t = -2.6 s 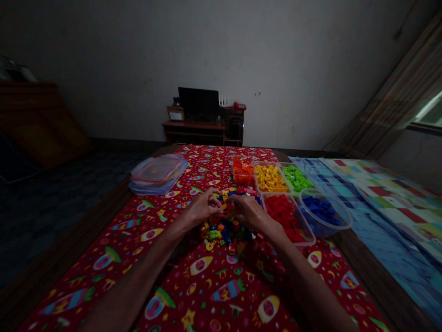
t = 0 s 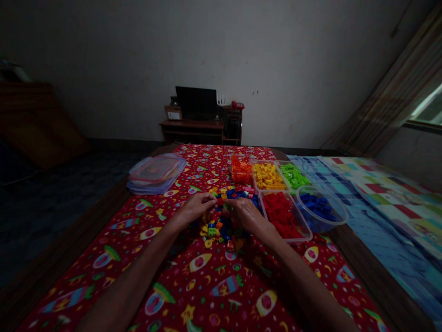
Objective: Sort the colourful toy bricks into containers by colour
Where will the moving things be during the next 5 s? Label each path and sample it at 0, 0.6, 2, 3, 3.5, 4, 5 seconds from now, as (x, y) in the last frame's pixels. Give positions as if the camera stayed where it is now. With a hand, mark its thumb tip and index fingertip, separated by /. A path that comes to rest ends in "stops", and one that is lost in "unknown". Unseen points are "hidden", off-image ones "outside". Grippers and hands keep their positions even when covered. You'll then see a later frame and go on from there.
left hand: (221, 202)/(217, 206) (215, 203)/(216, 207) (205, 214)/(208, 210) (216, 213)/(219, 213) (219, 213)/(219, 215) (228, 206)/(223, 204) (254, 258)/(257, 253)
right hand: (226, 211)/(225, 210) (234, 198)/(230, 200) (242, 204)/(236, 201) (233, 217)/(227, 212) (233, 218)/(231, 213) (228, 213)/(227, 209) (312, 183)/(308, 183)

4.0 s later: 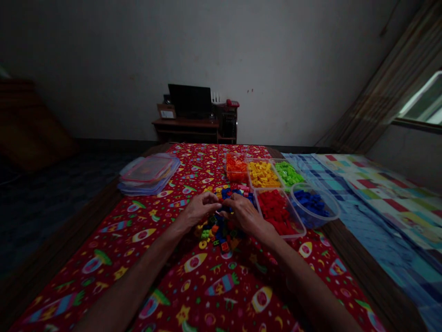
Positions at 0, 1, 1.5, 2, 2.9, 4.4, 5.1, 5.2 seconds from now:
lime green rectangular brick: hidden hidden (181, 256) (181, 256) (181, 256) (181, 256) (181, 255) (190, 244)
left hand: (223, 206)/(217, 204) (249, 256)/(252, 251) (222, 211)/(224, 209) (215, 207)/(217, 204) (220, 217)/(220, 212) (223, 201)/(221, 201) (181, 260)/(189, 235) (193, 248)/(199, 226)
right hand: (223, 213)/(222, 209) (306, 180)/(302, 181) (258, 196)/(253, 195) (241, 212)/(240, 217) (238, 213)/(230, 203) (238, 201)/(232, 194) (272, 184)/(268, 180) (268, 187)/(264, 183)

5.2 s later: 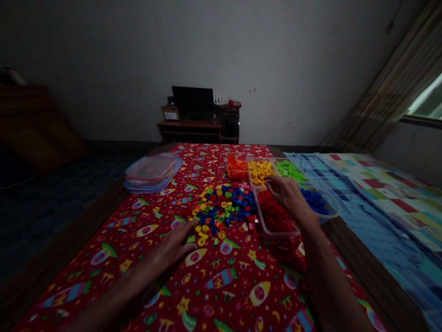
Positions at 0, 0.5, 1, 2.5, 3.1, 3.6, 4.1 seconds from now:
left hand: (193, 244)/(199, 223) (216, 209)/(221, 200) (206, 211)/(211, 208) (212, 201)/(215, 204) (198, 195)/(202, 195) (204, 215)/(205, 210) (191, 203)/(193, 201)
right hand: (267, 185)/(263, 181) (251, 200)/(247, 203) (226, 224)/(214, 216) (264, 174)/(265, 176) (268, 161)/(265, 161) (226, 200)/(219, 195) (210, 221)/(213, 223)

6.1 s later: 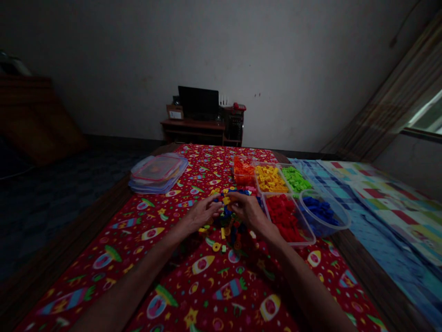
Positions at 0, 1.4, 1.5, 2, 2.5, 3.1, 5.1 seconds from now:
left hand: (222, 203)/(223, 197) (211, 211)/(208, 210) (212, 208)/(208, 209) (204, 213)/(208, 208) (207, 213)/(210, 209) (209, 211)/(207, 211) (223, 193)/(227, 191)
right hand: (234, 204)/(225, 196) (217, 214)/(216, 212) (218, 214)/(217, 213) (226, 213)/(224, 214) (219, 209)/(217, 210) (220, 209)/(217, 210) (263, 175)/(256, 177)

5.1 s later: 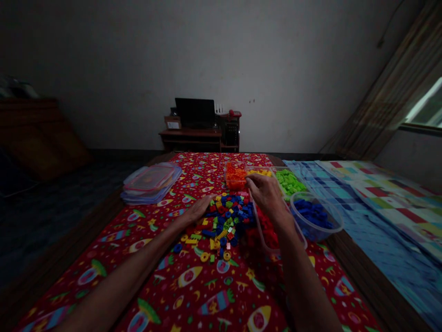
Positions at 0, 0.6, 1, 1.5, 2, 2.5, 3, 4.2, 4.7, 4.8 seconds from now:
small yellow brick: hidden hidden hidden (208, 211) (211, 207) (244, 186) (252, 173) hidden hidden hidden
small yellow brick: hidden hidden hidden hidden hidden hidden hidden (199, 206) (203, 206) (216, 200)
left hand: (213, 200)/(218, 197) (211, 219)/(217, 208) (205, 215)/(210, 213) (208, 215)/(209, 212) (209, 207)/(209, 214) (198, 204)/(198, 210) (193, 216)/(198, 212) (203, 210)/(205, 201) (206, 205)/(211, 203) (202, 202)/(208, 203)
right hand: (248, 180)/(242, 182) (223, 211)/(217, 206) (219, 215)/(215, 213) (224, 215)/(216, 210) (215, 213)/(210, 211) (245, 191)/(241, 188) (250, 173)/(248, 174) (216, 209)/(211, 203) (208, 214)/(202, 207) (217, 206)/(211, 200)

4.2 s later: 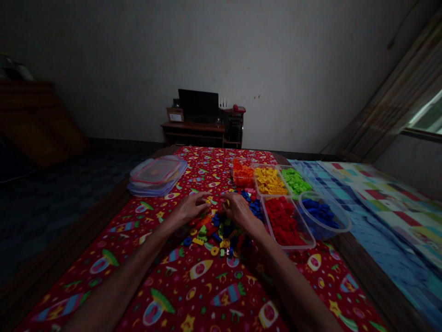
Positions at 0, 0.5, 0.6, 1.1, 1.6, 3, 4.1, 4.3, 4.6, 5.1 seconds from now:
small yellow brick: (208, 201) (212, 200) (226, 195) (276, 168) hidden hidden hidden hidden hidden hidden
left hand: (212, 205)/(213, 196) (217, 200)/(220, 198) (213, 197)/(217, 198) (207, 198)/(209, 198) (195, 224)/(193, 205) (209, 212)/(214, 205) (218, 224)/(215, 222) (220, 217)/(220, 209) (223, 207)/(222, 202) (225, 203)/(224, 202)
right hand: (224, 205)/(220, 198) (218, 209)/(212, 202) (227, 201)/(221, 196) (275, 171)/(275, 169) (258, 194)/(252, 193) (235, 219)/(228, 215) (237, 211)/(237, 204) (237, 213)/(236, 207) (233, 214)/(231, 207) (239, 205)/(237, 204)

